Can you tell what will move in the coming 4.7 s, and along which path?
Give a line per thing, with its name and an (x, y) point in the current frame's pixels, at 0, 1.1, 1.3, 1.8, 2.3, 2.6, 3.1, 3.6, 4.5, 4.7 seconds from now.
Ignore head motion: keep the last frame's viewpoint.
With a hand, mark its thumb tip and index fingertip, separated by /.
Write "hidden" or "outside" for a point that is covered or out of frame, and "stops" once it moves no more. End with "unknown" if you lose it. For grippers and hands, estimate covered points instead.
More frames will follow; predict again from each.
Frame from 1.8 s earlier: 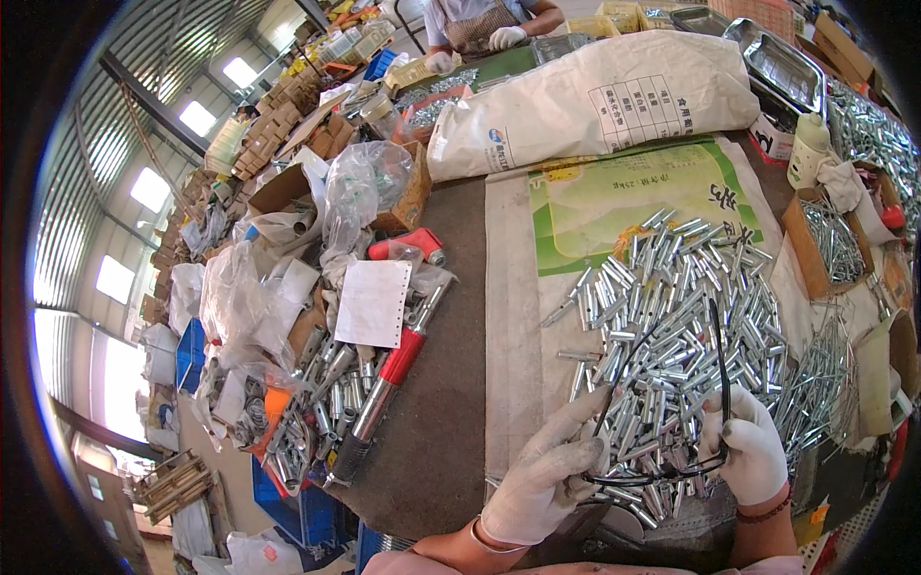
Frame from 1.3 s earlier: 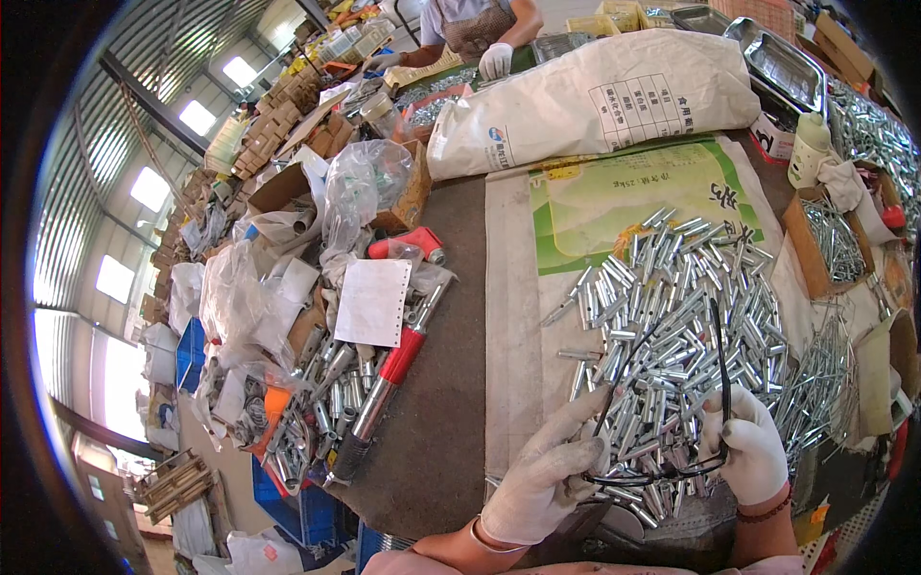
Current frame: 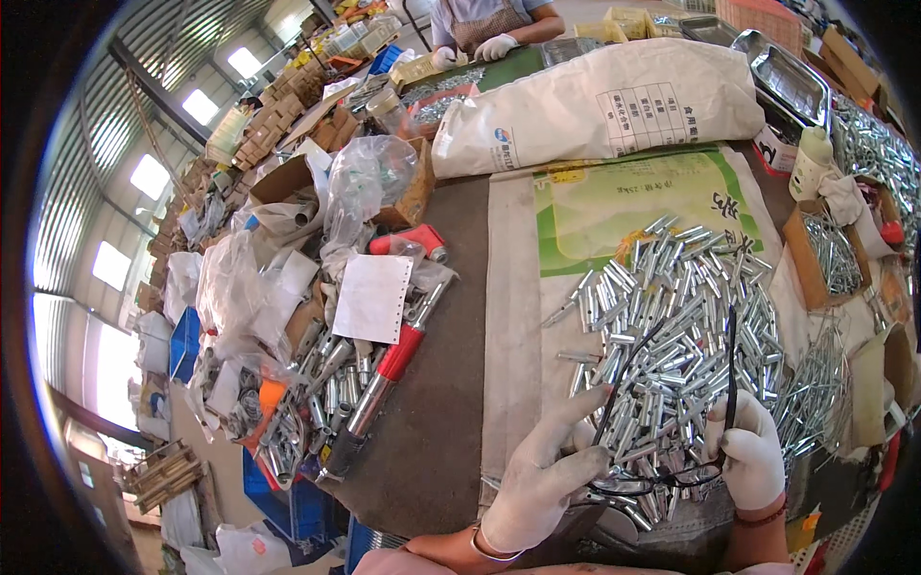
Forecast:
right hand: (727, 435)/(714, 417) (724, 447)/(709, 416) (723, 448)/(708, 418) (723, 450)/(708, 416) (719, 455)/(711, 424) (719, 447)/(708, 415) (722, 433)/(709, 413) (722, 437)/(708, 416) (721, 447)/(704, 418) (722, 449)/(703, 421)

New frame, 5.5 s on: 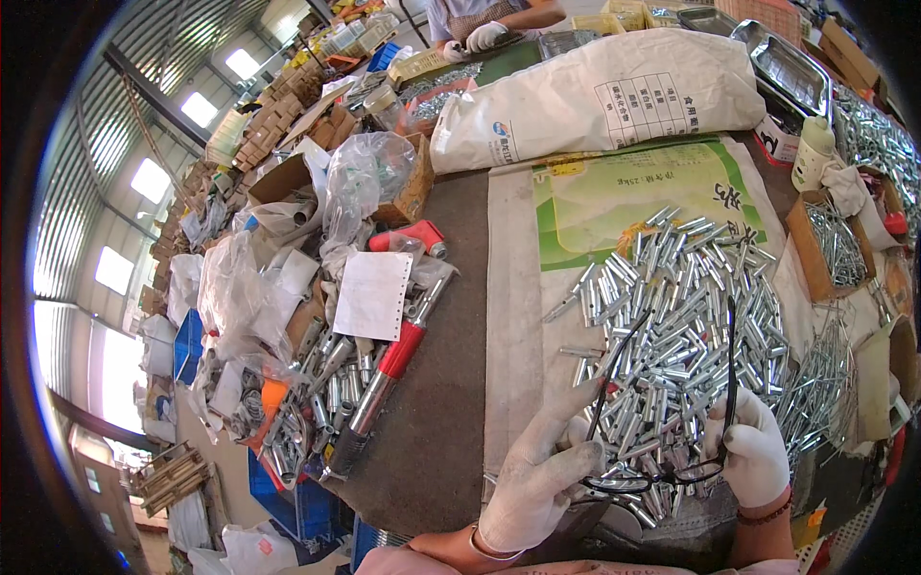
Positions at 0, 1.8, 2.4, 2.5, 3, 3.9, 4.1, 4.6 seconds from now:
black-framed eyeglasses: (662, 479) (662, 478) (656, 472) (646, 465) outside hidden hidden hidden
left hand: (588, 452)/(585, 386) (586, 453)/(584, 385) (590, 443)/(589, 380) (587, 439)/(586, 371) outside unknown
right hand: (730, 431)/(715, 411) (725, 438)/(709, 409) (734, 428)/(715, 399) (731, 424)/(715, 397) outside unknown

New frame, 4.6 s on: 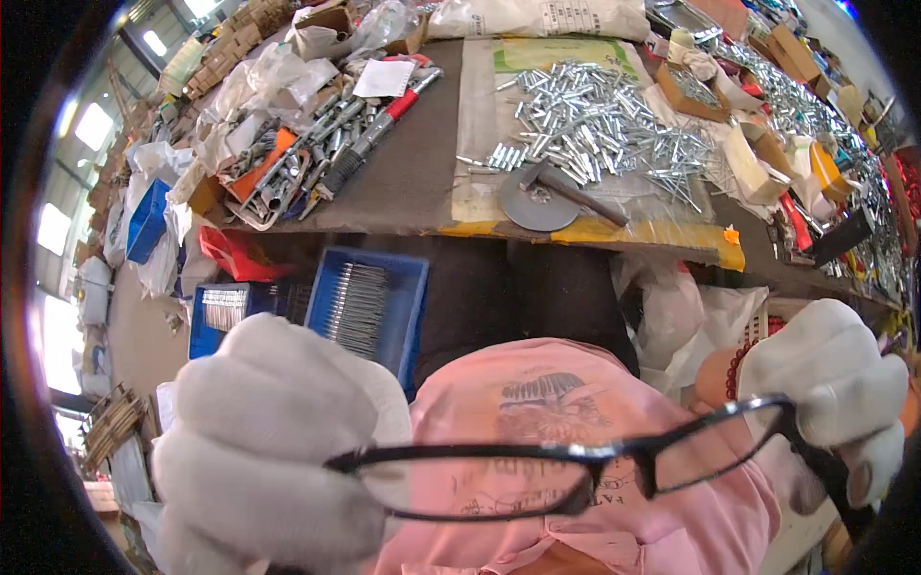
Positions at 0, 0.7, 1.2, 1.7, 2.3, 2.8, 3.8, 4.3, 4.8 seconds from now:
short silver metal sleeve: hidden hidden hidden (462, 173) (465, 183) (497, 209) (504, 216) stops
thin metal rod: hidden hidden hidden hidden (548, 214) (527, 216) (521, 221) (534, 222) (534, 223)
left hand: outside/(280, 561) outside/(205, 571) (166, 342)/(177, 325) (425, 187)/(425, 174) (455, 181)/(455, 179) (497, 222)/(494, 216) (502, 230)/(502, 219) stops

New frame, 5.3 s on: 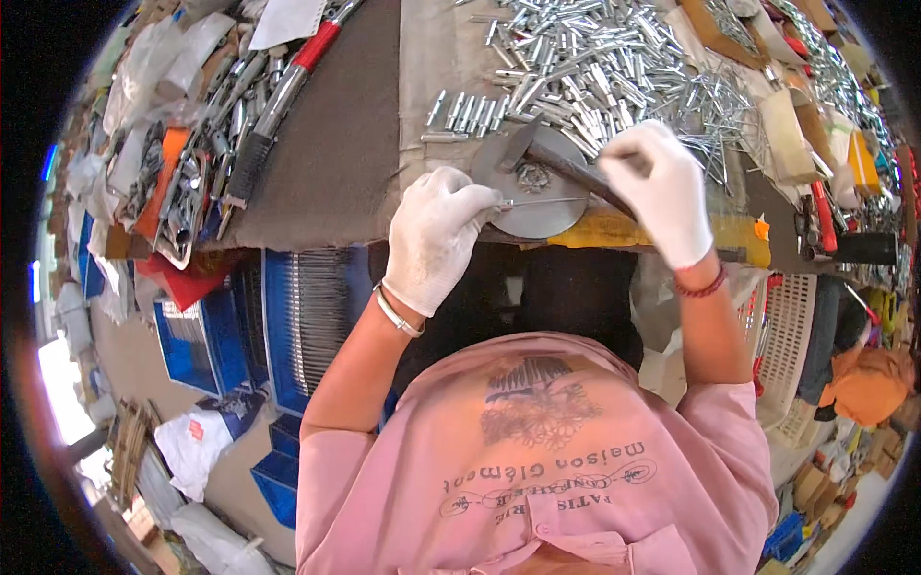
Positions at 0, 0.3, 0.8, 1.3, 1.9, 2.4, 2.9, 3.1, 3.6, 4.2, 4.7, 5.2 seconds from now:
hammer with dark handle: (573, 168) (573, 168) (567, 174) (599, 191) (588, 184) (591, 171) stops
short silver metal sleeve: (499, 206) (500, 205) (503, 205) (501, 207) (501, 208) (502, 209) (492, 213) (469, 218) (319, 355) hidden hidden hidden
thin metal rod: (544, 201) (529, 202) (532, 203) (550, 202) (547, 203) (530, 237) (515, 261) (499, 263) hidden hidden hidden hidden
left hand: (487, 216)/(491, 204) (491, 217)/(493, 207) (492, 208)/(492, 203) (493, 210)/(492, 202) (492, 210)/(495, 200) (489, 218)/(490, 195) (489, 243)/(467, 199) (482, 246)/(456, 209) (330, 354)/(321, 350) (300, 375)/(301, 376) (347, 194)/(344, 179) (431, 139)/(436, 111)
right hand: (610, 164)/(613, 158) (524, 204)/(527, 198) (555, 196)/(549, 167) (599, 210)/(588, 164) (589, 207)/(573, 164) (552, 263)/(556, 252) (525, 294)/(520, 282) (522, 302)/(510, 275) (591, 187)/(574, 157) (585, 208)/(569, 175) (545, 254)/(551, 248) (705, 164)/(708, 159)

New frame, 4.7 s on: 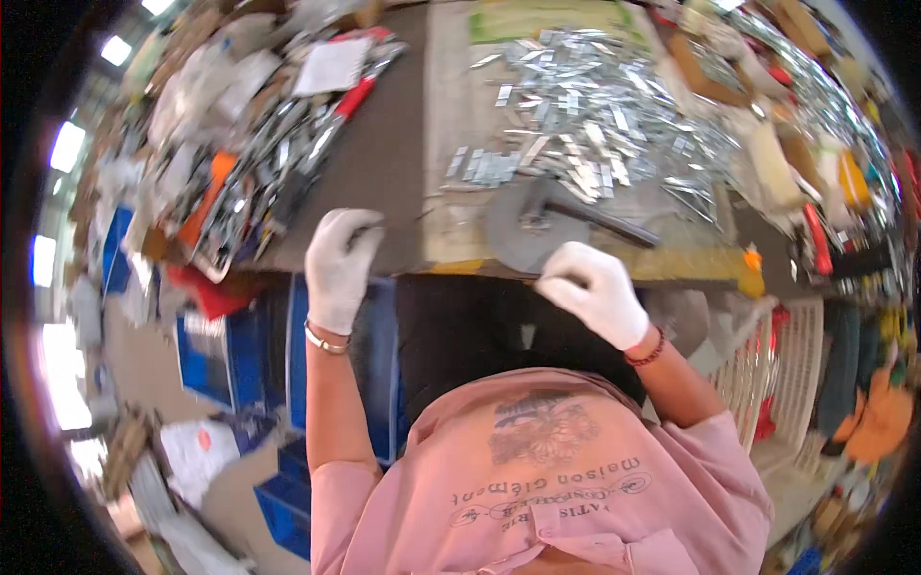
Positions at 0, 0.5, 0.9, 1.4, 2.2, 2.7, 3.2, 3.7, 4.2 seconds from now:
short silver metal sleeve: (463, 187) (450, 180) (492, 250) (504, 252) (507, 249) (509, 250) (509, 256) stops
thin metal rod: hidden hidden hidden (654, 188) (537, 248) (532, 250) (551, 254) stops
left hand: (373, 233)/(371, 221) (445, 190)/(450, 166) (493, 254)/(494, 242) (500, 261)/(499, 250) (499, 256)/(497, 246) (498, 257)/(500, 246) (501, 264)/(503, 254) stops
right hand: (542, 286)/(547, 282) (688, 200)/(691, 195) (672, 203)/(674, 204) (666, 188)/(667, 179) (568, 250)/(567, 251) (560, 249)/(556, 249) (646, 195)/(642, 190) (644, 183)/(635, 174) (638, 186)/(630, 183)

